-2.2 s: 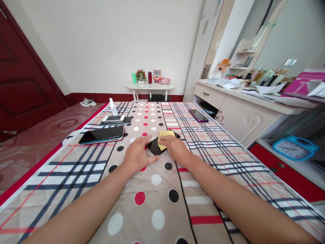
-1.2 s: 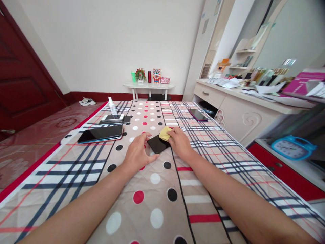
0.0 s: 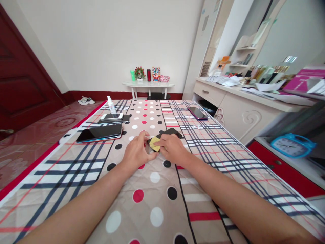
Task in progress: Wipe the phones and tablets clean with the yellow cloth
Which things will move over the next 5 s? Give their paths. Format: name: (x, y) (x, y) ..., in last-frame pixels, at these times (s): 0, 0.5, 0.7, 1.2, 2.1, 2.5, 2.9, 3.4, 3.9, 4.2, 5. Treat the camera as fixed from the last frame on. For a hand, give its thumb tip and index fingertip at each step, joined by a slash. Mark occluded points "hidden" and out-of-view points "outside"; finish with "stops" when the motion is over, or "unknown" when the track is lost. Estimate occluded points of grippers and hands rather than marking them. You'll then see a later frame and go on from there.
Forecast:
yellow cloth: (155, 144) (159, 143) (155, 144) (176, 132) (154, 142) (172, 133) (160, 157) (163, 161) stops
silver-edged phone with dark screen: (165, 138) (163, 138) (162, 136) (160, 137) (161, 135) (156, 134) (157, 129) (159, 130) (161, 129) (167, 127) (181, 123)
left hand: (156, 153)/(150, 136) (153, 152)/(147, 138) (152, 151)/(147, 139) (153, 150)/(147, 136) (153, 150)/(148, 136) (151, 141)/(148, 138) (146, 135)/(144, 145) (155, 145)/(154, 142) (156, 151)/(161, 141) (156, 151)/(161, 145) (157, 151)/(161, 146)
right hand: (161, 147)/(155, 146) (163, 147)/(162, 147) (160, 150)/(153, 148) (180, 134)/(175, 130) (162, 146)/(153, 146) (175, 131)/(170, 130) (159, 148)/(153, 153) (157, 142)/(157, 138) (165, 137)/(161, 136) (178, 130)/(174, 128) (195, 124)/(195, 124)

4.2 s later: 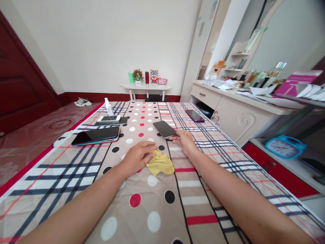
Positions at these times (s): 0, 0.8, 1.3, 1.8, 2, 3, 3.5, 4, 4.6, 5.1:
yellow cloth: (160, 163) (160, 163) (160, 163) (160, 163) (160, 163) (160, 163) (157, 163) (159, 156) (161, 154) (164, 140)
silver-edged phone with dark screen: (165, 129) (179, 125) (201, 115) (198, 114) (196, 115) stops
glossy black phone: (97, 134) (97, 134) (97, 134) (97, 134) (97, 134) (97, 134) (97, 134) (102, 134) (104, 131) (147, 150)
left hand: (154, 154)/(159, 148) (154, 153)/(159, 149) (155, 153)/(159, 149) (155, 153)/(160, 149) (154, 153)/(159, 149) (155, 151)/(159, 148) (133, 139)/(138, 136) (108, 140)/(104, 127) (116, 139)/(112, 121) (153, 160)/(150, 140)
right hand: (176, 132)/(172, 131) (192, 127)/(192, 127) (208, 124)/(211, 124) (207, 122)/(207, 121) (205, 122)/(207, 120) (192, 123)/(191, 123) (157, 169)/(153, 161) (154, 154)/(156, 150) (155, 150)/(157, 146) (162, 135)/(165, 135)

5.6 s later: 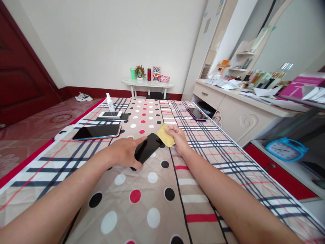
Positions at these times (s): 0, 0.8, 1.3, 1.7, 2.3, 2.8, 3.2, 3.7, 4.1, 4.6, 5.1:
yellow cloth: (166, 136) (164, 140) (165, 134) (153, 155) (150, 147) (159, 130) (152, 142) (157, 144) (164, 157) (155, 158) (161, 140)
glossy black phone: (146, 149) (159, 147) stops
left hand: (142, 165)/(148, 138) (151, 164)/(153, 134) (151, 166)/(152, 130) stops
right hand: (166, 130)/(167, 130) (163, 139)/(159, 138) (168, 134)/(163, 135) (154, 155)/(152, 154) (154, 147)/(149, 148) (163, 130)/(161, 133) (154, 143)/(151, 145) (159, 146)/(157, 146) (164, 157)/(163, 155) (160, 156)/(159, 157) (165, 140)/(162, 140)

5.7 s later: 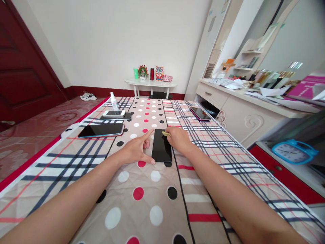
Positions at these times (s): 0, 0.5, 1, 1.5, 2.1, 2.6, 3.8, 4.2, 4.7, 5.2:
left hand: (155, 163)/(154, 129) (155, 163)/(154, 129) (154, 163)/(154, 129) (154, 162)/(155, 130) (154, 162)/(155, 130) (154, 162)/(155, 130) (154, 163)/(156, 136) (155, 163)/(156, 138) stops

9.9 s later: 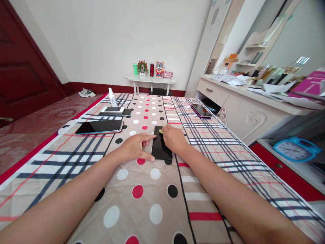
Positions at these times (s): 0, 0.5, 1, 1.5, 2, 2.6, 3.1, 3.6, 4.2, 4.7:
yellow cloth: (161, 131) (161, 132) (161, 131) (161, 131) (161, 131) (161, 132) (161, 132) (161, 131) (162, 131) (160, 141)
right hand: (165, 133)/(164, 133) (165, 133)/(164, 133) (165, 133)/(164, 133) (165, 133)/(164, 133) (165, 133)/(164, 133) (165, 133)/(164, 133) (165, 133)/(164, 133) (165, 133)/(164, 133) (165, 134)/(164, 133) (164, 141)/(159, 141)

